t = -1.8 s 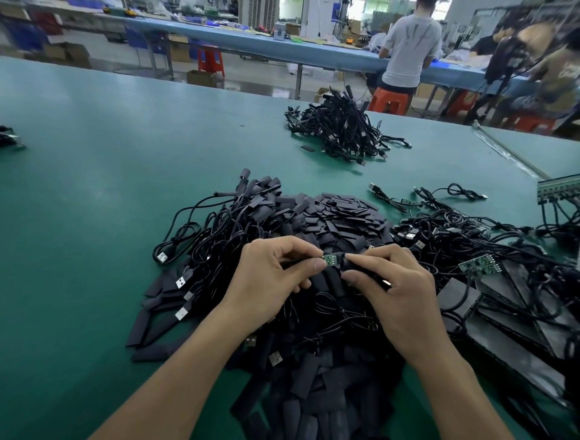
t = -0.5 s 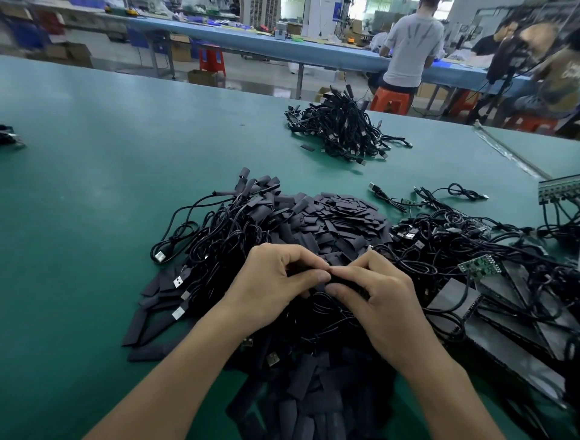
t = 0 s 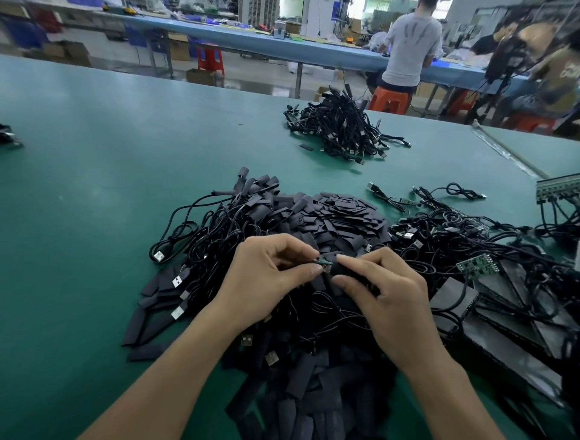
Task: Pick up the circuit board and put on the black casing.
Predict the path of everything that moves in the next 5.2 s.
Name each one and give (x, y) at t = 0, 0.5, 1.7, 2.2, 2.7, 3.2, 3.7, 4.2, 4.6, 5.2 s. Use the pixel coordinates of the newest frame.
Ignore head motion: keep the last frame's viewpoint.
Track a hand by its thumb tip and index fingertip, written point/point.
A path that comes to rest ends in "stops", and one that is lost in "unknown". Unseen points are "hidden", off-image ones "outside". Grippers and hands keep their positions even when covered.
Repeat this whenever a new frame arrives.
green circuit board with black USB cable: (324, 262) (323, 263) (322, 265) (320, 268) (320, 265) (318, 261) (293, 211) (250, 210) (248, 199) hidden
black sleeve casing: (344, 269) (344, 269) (344, 275) (341, 279) (337, 266) (331, 258) (306, 202) hidden hidden hidden
green circuit board with black USB cable: (471, 267) (471, 267) (471, 267) (471, 267) (471, 267) (471, 267) (471, 267) (471, 267) (444, 260) (397, 249)
green circuit board with black USB cable: (486, 263) (486, 263) (486, 263) (486, 263) (486, 263) (486, 263) (486, 263) (486, 263) (455, 257) (406, 246)
left hand: (319, 272)/(318, 259) (316, 271)/(317, 261) (314, 264)/(311, 254) (314, 268)/(312, 259) (314, 264)/(309, 256) (312, 262)/(305, 255) (286, 210)/(277, 210) (242, 198)/(242, 193) (231, 171)/(242, 177) (366, 257)/(361, 253)
right hand: (337, 279)/(338, 252) (334, 281)/(338, 258) (328, 278)/(332, 258) (322, 285)/(327, 262) (329, 272)/(349, 242) (341, 268)/(346, 246) (345, 267)/(344, 252) (379, 262)/(383, 242) (438, 280)/(436, 242) (377, 257)/(401, 211)

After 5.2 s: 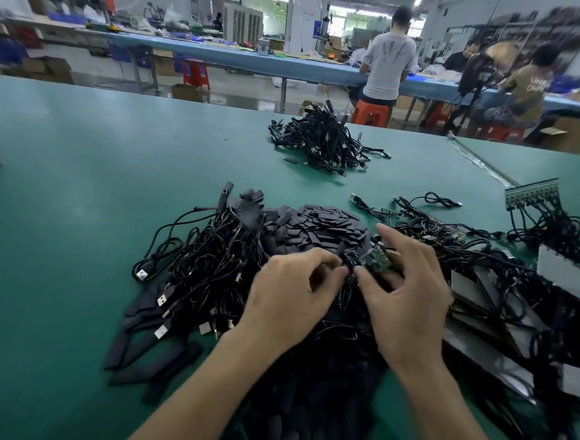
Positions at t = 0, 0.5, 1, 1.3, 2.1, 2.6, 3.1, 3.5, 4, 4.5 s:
green circuit board with black USB cable: (373, 259) (316, 265) (327, 270) (328, 274) (321, 290) (328, 272) (324, 267) (318, 271) (322, 281) (326, 282)
green circuit board with black USB cable: (382, 257) (321, 267) (333, 272) (333, 275) (327, 292) (335, 271) (333, 266) (326, 268) (329, 282) (332, 282)
left hand: (345, 268)/(341, 264) (311, 263)/(326, 264) (318, 266)/(324, 274) (325, 276)/(324, 279) (326, 284)/(318, 289) (325, 281)/(326, 266) (336, 286)/(326, 266) (323, 272)/(321, 279) (324, 273)/(324, 278) (327, 270)/(328, 281)
right hand: (356, 267)/(376, 224) (351, 269)/(348, 251) (322, 282)/(328, 277) (323, 280)/(321, 277) (326, 278)/(312, 286) (341, 267)/(337, 265) (329, 269)/(328, 267) (327, 270)/(312, 274) (324, 270)/(308, 273) (330, 267)/(317, 276)

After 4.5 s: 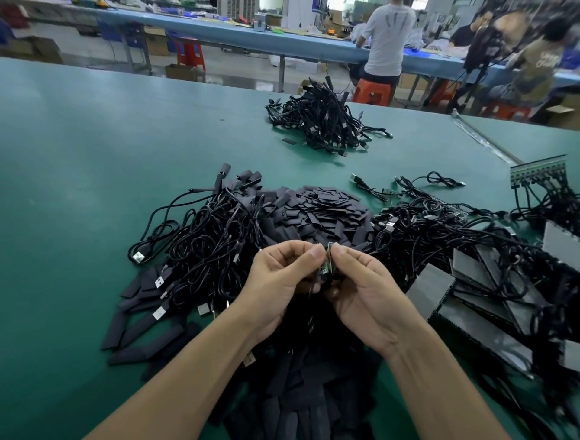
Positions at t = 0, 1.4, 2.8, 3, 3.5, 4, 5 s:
green circuit board with black USB cable: (324, 260) (282, 219) hidden hidden hidden (291, 249) (296, 241)
black sleeve casing: hidden hidden hidden hidden (326, 235) (321, 257) (335, 246)
green circuit board with black USB cable: (331, 261) (391, 236) stops
left hand: (326, 249)/(327, 260) (278, 220)/(298, 218) (277, 232)/(290, 229) (278, 230)/(291, 226) (291, 238)/(298, 232) (302, 256)/(302, 238) (312, 261)/(292, 233)
right hand: (329, 246)/(315, 255) (322, 256)/(318, 249) (316, 250)/(307, 241) (307, 255)/(299, 237) (321, 244)/(323, 221) (302, 269)/(307, 238) (328, 251)/(326, 242)

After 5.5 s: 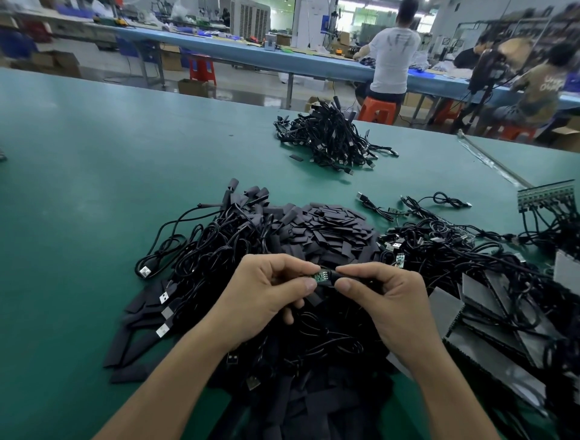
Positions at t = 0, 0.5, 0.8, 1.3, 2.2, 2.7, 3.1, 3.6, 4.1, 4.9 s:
green circuit board with black USB cable: (321, 276) (319, 279) (320, 277) (320, 281) (319, 283) (312, 284) (314, 281) stops
left hand: (312, 286)/(321, 275) (308, 278)/(319, 275) (309, 277)/(321, 274) (311, 279)/(321, 275) (312, 283)/(322, 279) (316, 289)/(321, 272) (318, 288)/(314, 280) (307, 277)/(311, 273) (307, 277)/(316, 268) (307, 284)/(309, 272)
right hand: (336, 286)/(334, 268) (334, 291)/(333, 269) (335, 288)/(332, 271) (332, 292)/(331, 275) (330, 293)/(332, 274) (324, 295)/(326, 275) (322, 296)/(322, 279) (329, 290)/(333, 265) (327, 294)/(330, 270) (318, 292)/(317, 272)

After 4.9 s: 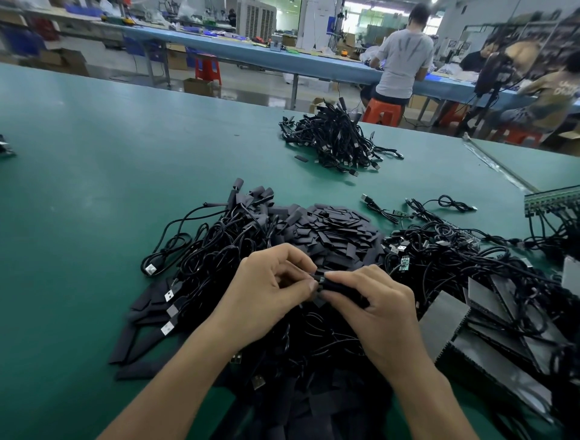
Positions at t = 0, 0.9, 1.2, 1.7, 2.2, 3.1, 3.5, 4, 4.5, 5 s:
black sleeve casing: (343, 289) (342, 292) (340, 288) (342, 287) (341, 291) (344, 289) (339, 293) (339, 293) (331, 293) (328, 275)
left hand: (312, 285)/(314, 273) (311, 291)/(304, 278) (310, 288)/(303, 277) (312, 288)/(304, 278) (313, 294)/(306, 282) (315, 293)/(305, 278) (312, 292)/(298, 278) (310, 293)/(296, 280) (309, 294)/(302, 285) (307, 281)/(299, 274)
right hand: (323, 293)/(322, 273) (320, 295)/(324, 277) (326, 297)/(331, 274) (324, 299)/(329, 274) (322, 300)/(330, 277) (318, 299)/(324, 279) (319, 305)/(323, 278) (321, 298)/(323, 279) (314, 299)/(313, 282) (340, 273)/(346, 260)

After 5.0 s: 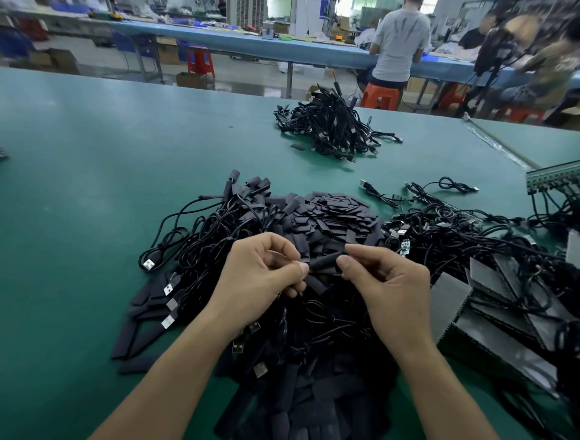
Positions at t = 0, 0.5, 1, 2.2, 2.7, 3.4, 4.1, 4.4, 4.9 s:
green circuit board with black USB cable: (309, 266) (309, 263) (230, 191) hidden hidden hidden hidden hidden hidden
black sleeve casing: (326, 261) (321, 259) (237, 178) hidden hidden hidden hidden hidden hidden
green circuit board with black USB cable: (404, 247) (404, 247) hidden (307, 230) (319, 246) (307, 243) (307, 236) stops
left hand: (305, 269)/(297, 262) (305, 266)/(295, 260) (225, 188)/(215, 197) (317, 229)/(332, 231) (296, 244)/(306, 242) (296, 250)/(304, 233) (295, 246)/(299, 235) stops
right hand: (339, 259)/(344, 246) (327, 264)/(332, 246) (342, 260)/(365, 242) (339, 253)/(333, 240) (326, 264)/(328, 244) (338, 261)/(337, 264) (350, 247)/(341, 276) (335, 261)/(331, 244) (349, 247)/(345, 249)

